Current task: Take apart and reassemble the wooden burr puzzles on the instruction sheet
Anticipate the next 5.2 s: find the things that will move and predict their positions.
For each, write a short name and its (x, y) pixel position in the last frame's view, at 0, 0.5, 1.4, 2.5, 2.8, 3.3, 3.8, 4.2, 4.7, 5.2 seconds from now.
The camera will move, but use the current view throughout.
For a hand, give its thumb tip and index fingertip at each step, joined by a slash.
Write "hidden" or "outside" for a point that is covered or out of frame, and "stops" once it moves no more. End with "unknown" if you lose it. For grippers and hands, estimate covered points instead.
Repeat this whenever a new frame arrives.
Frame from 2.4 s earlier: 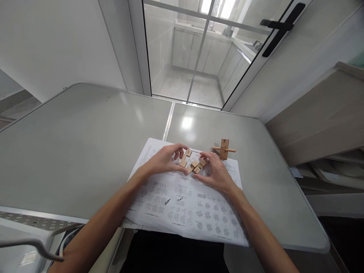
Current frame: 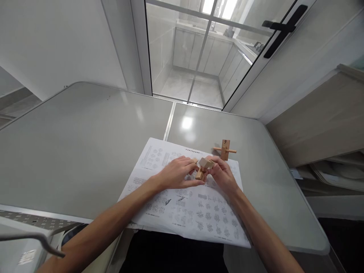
small light wooden burr puzzle: (205, 164) (225, 154) (199, 155) (196, 159) (198, 160) (185, 145) (187, 147) (194, 152) (198, 159) (200, 165)
small notched wooden block: (190, 167) (190, 167) (190, 167) (190, 167) (190, 167) (190, 167) (194, 165) (201, 162) hidden hidden
left hand: (205, 184)/(196, 177) (199, 166)/(199, 165) (199, 161)/(203, 149) (198, 159)/(200, 156) (203, 169)/(202, 154) (195, 155)/(186, 140) (197, 157)/(189, 141) (202, 167)/(196, 148) (201, 170)/(199, 150) (205, 181)/(203, 158)
right hand: (215, 164)/(205, 165) (229, 155)/(214, 159) (206, 160)/(202, 160) (205, 160)/(197, 164) (208, 156)/(203, 170) (202, 160)/(202, 157) (192, 171)/(195, 159) (205, 161)/(196, 164) (208, 158)/(196, 163) (206, 160)/(193, 167)

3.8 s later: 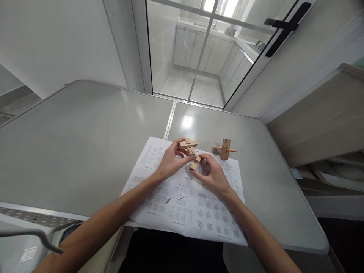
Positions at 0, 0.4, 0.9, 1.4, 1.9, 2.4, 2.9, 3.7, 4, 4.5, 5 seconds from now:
small light wooden burr puzzle: (188, 146) (194, 151) (199, 158) (200, 164) (200, 161) (200, 162) (202, 156) (212, 150) stops
left hand: (197, 156)/(189, 140) (202, 166)/(197, 147) (201, 169)/(200, 148) (205, 180)/(204, 157) (205, 175)/(202, 153) (204, 174)/(204, 154) (201, 167)/(198, 149) (199, 170)/(199, 169) (199, 170)/(197, 172) stops
right hand: (192, 170)/(195, 158) (206, 160)/(196, 163) (209, 157)/(197, 162) (206, 159)/(194, 166) (206, 158)/(200, 159) (207, 160)/(205, 169) (208, 155)/(202, 164) (212, 152)/(211, 157) (207, 157)/(205, 162) (205, 159)/(203, 164) (205, 159)/(204, 164)

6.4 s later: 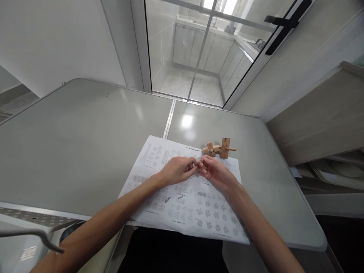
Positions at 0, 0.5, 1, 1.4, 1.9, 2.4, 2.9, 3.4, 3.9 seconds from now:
right hand: (204, 158)/(203, 164) (205, 157)/(206, 165) (222, 148)/(225, 163) (234, 147)/(232, 156) (233, 147)/(233, 157) (235, 149)/(230, 148) (236, 148)/(235, 149) (228, 148)/(230, 144) (223, 150)/(225, 141)

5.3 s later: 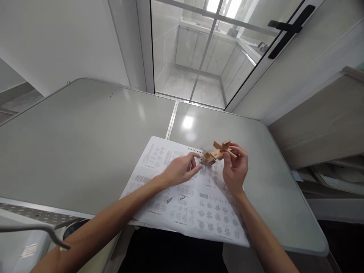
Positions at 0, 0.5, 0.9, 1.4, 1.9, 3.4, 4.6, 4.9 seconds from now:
flat slotted wooden piece marked 2: (222, 150) (208, 158) (205, 163) (202, 163) (200, 161) (197, 159) (200, 165) (202, 167)
flat C-notched wooden piece: hidden hidden (213, 161) (210, 161) (209, 159) (208, 155) (209, 160) (210, 166)
flat notched wooden piece marked 3: hidden hidden (204, 156) (202, 158) (201, 157) (197, 148) (198, 155) (197, 161)
left hand: (203, 167)/(201, 160) (207, 175)/(202, 152) (208, 185)/(206, 153) (207, 183)/(203, 148) (206, 181)/(201, 147) (200, 172)/(206, 148) (201, 190)/(208, 153) (200, 192)/(208, 152)
right hand: (227, 154)/(230, 148) (214, 161)/(215, 157) (211, 163)/(209, 161) (211, 163)/(208, 161) (211, 162)/(208, 162) (205, 167)/(207, 160) (210, 166)/(212, 169) (209, 170)/(211, 171)

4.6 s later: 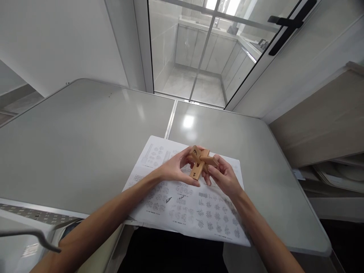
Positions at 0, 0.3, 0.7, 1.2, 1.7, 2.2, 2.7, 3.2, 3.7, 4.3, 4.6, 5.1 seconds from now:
flat slotted wooden piece marked 2: (199, 165) (200, 166) (200, 166) (201, 167) (201, 164) (202, 166) (203, 172) (200, 164) (200, 167) (200, 171) (200, 173) (204, 169)
flat C-notched wooden piece: (208, 160) (209, 165) (208, 165) (207, 167) (205, 165) (207, 168) (213, 163) (209, 156) (207, 156) (207, 160) (207, 161) (217, 158)
flat notched wooden piece marked 3: (197, 155) (196, 160) (196, 160) (191, 161) (193, 161) (194, 164) (195, 170) (193, 158) (195, 160) (197, 162) (197, 163) (207, 171)
left hand: (200, 190)/(207, 152) (198, 192)/(206, 151) (198, 189)/(208, 150) (199, 193)/(210, 153) (203, 184)/(205, 149) (202, 182)/(207, 152) (201, 186)/(210, 158) (201, 162)/(201, 158) (200, 162)/(196, 164) (200, 167)/(198, 169) stops
right hand: (208, 166)/(211, 168) (208, 170)/(210, 170) (206, 170)/(205, 169) (211, 171)/(208, 168) (214, 170)/(206, 159) (212, 175)/(203, 154) (220, 167)/(209, 155) (211, 168)/(214, 153) (209, 169)/(215, 157) (207, 173)/(215, 159) (207, 173)/(212, 153) (218, 167)/(218, 150)

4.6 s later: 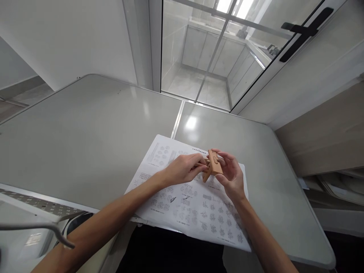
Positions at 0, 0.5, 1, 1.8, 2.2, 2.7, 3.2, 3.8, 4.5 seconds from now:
flat slotted wooden piece marked 2: (207, 174) (211, 170) (192, 142) (197, 146) (199, 149) (207, 167) (212, 167) (219, 167) (209, 168)
flat C-notched wooden piece: (215, 162) (226, 160) (205, 171) (186, 183) stops
flat notched wooden piece marked 3: (204, 164) (214, 172) (196, 140) (201, 146) (201, 149) (201, 163) (203, 164) (206, 165) (197, 153)
left hand: (207, 168)/(204, 170) (208, 168)/(206, 170) (188, 135)/(188, 142) (196, 143)/(195, 142) (198, 145)/(197, 145) (209, 161)/(209, 163) (207, 157)/(206, 161) (207, 156)/(208, 161) (198, 149)/(197, 151)
right hand: (214, 174)/(220, 155) (226, 169)/(226, 152) (197, 184)/(206, 162) (186, 198)/(185, 169) (211, 160)/(205, 154) (205, 164)/(203, 163) (213, 163)/(210, 163) (222, 164)/(214, 163) (208, 164)/(209, 170)

